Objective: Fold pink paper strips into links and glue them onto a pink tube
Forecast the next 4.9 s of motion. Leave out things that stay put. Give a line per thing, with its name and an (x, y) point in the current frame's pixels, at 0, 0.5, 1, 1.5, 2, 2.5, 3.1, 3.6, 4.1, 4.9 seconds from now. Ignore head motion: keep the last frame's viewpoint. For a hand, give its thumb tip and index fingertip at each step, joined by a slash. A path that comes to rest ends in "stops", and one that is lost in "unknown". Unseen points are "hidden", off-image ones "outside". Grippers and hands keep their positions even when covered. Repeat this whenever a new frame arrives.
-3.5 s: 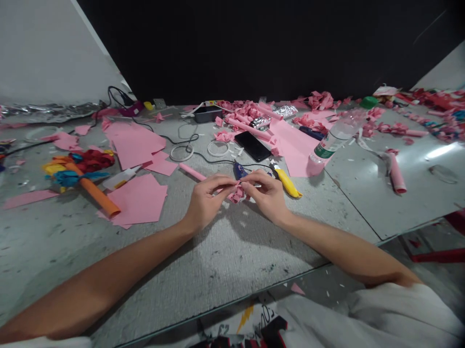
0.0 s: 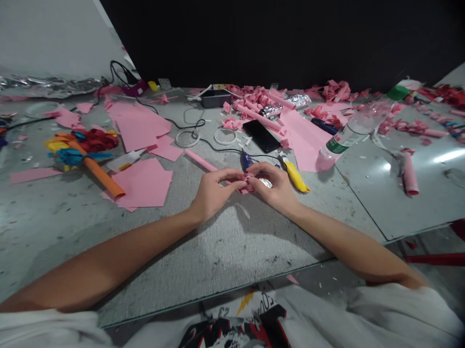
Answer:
right hand: (249, 177)/(247, 174) (249, 175)/(246, 175) (250, 177)/(245, 180) (247, 180)/(243, 183) (248, 180)/(244, 183) (249, 177)/(244, 179) (249, 178)/(243, 180) (248, 179)/(243, 181) (243, 183)/(243, 179) (248, 179)/(246, 182)

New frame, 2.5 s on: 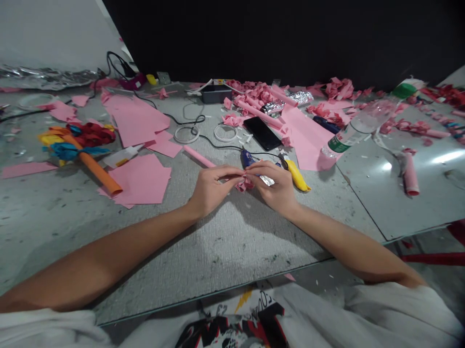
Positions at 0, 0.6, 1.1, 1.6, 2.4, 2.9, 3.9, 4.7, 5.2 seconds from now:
pink paper tube with folded paper links: (215, 167) (215, 168) (216, 167) (215, 164) (216, 162) (217, 164) (217, 168) (228, 166) (229, 166)

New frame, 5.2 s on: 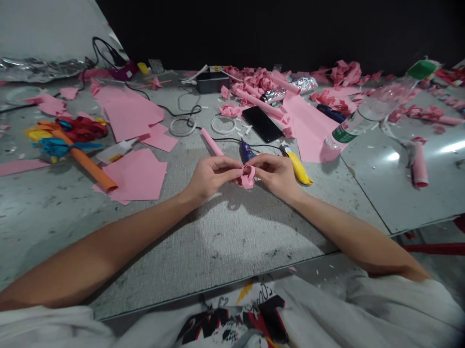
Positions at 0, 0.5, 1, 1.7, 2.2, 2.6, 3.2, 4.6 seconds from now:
left hand: (246, 172)/(244, 170) (246, 172)/(243, 171) (243, 168)/(240, 167) (243, 170)/(245, 167) (240, 167)/(242, 165) (241, 168)/(241, 166) (241, 168)/(242, 169) (231, 170)/(227, 173)
right hand: (245, 169)/(245, 169) (244, 169)/(245, 171) (247, 168)/(244, 171) (247, 166)/(246, 162) (246, 169)/(243, 165) (244, 172)/(242, 168) (246, 170)/(244, 174) (258, 160)/(250, 158)

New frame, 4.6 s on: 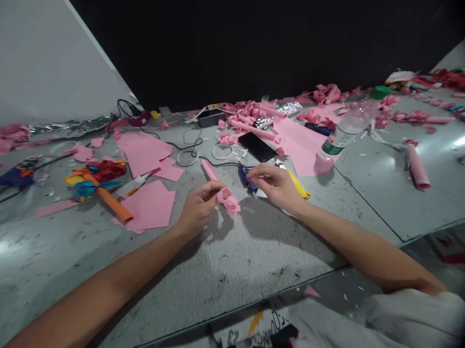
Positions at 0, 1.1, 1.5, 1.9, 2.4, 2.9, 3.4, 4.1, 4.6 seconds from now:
pink paper tube with folded paper links: (219, 187) (218, 204) stops
left hand: (230, 194)/(227, 196) (220, 221)/(229, 219) (226, 224)/(228, 220) (225, 222)/(227, 219) (226, 222)/(227, 218) (226, 223)/(227, 223) (228, 224)/(227, 220) (228, 221)/(228, 223) (224, 221)/(226, 205)
right hand: (253, 181)/(247, 180) (228, 225)/(227, 221) (226, 223)/(225, 223) (227, 221)/(225, 220) (228, 222)/(226, 223) (227, 225)/(224, 226) (227, 226)/(225, 226) (226, 224)/(226, 226) (228, 219)/(230, 219)

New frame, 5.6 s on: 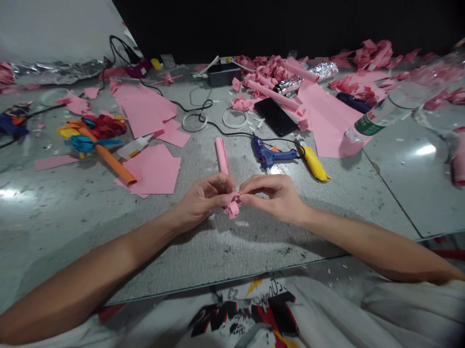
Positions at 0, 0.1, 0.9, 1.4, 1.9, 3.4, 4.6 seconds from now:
left hand: (235, 198)/(236, 190) (232, 195)/(238, 182) (237, 202)/(238, 200) (236, 202)/(235, 199) (236, 198)/(232, 196) (234, 191)/(236, 194) (233, 192)/(237, 192)
right hand: (240, 200)/(237, 200) (240, 200)/(238, 200) (240, 203)/(237, 202) (240, 202)/(238, 200) (241, 202)/(238, 197) (236, 198)/(236, 188) (237, 195)/(234, 187)

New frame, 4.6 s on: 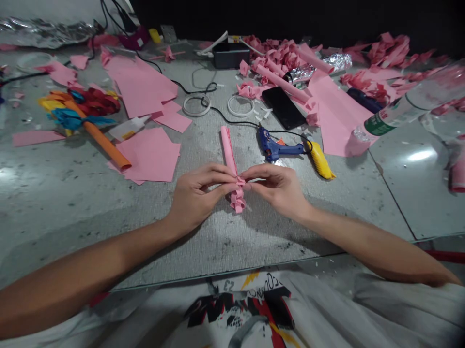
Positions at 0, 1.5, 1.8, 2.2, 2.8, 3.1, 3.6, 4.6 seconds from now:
left hand: (237, 184)/(241, 184) (236, 180)/(237, 181) (237, 181)/(237, 182) (238, 183)/(238, 183) (236, 183)/(237, 184) (236, 183)/(237, 185) (235, 179)/(238, 184) (230, 177)/(235, 176)

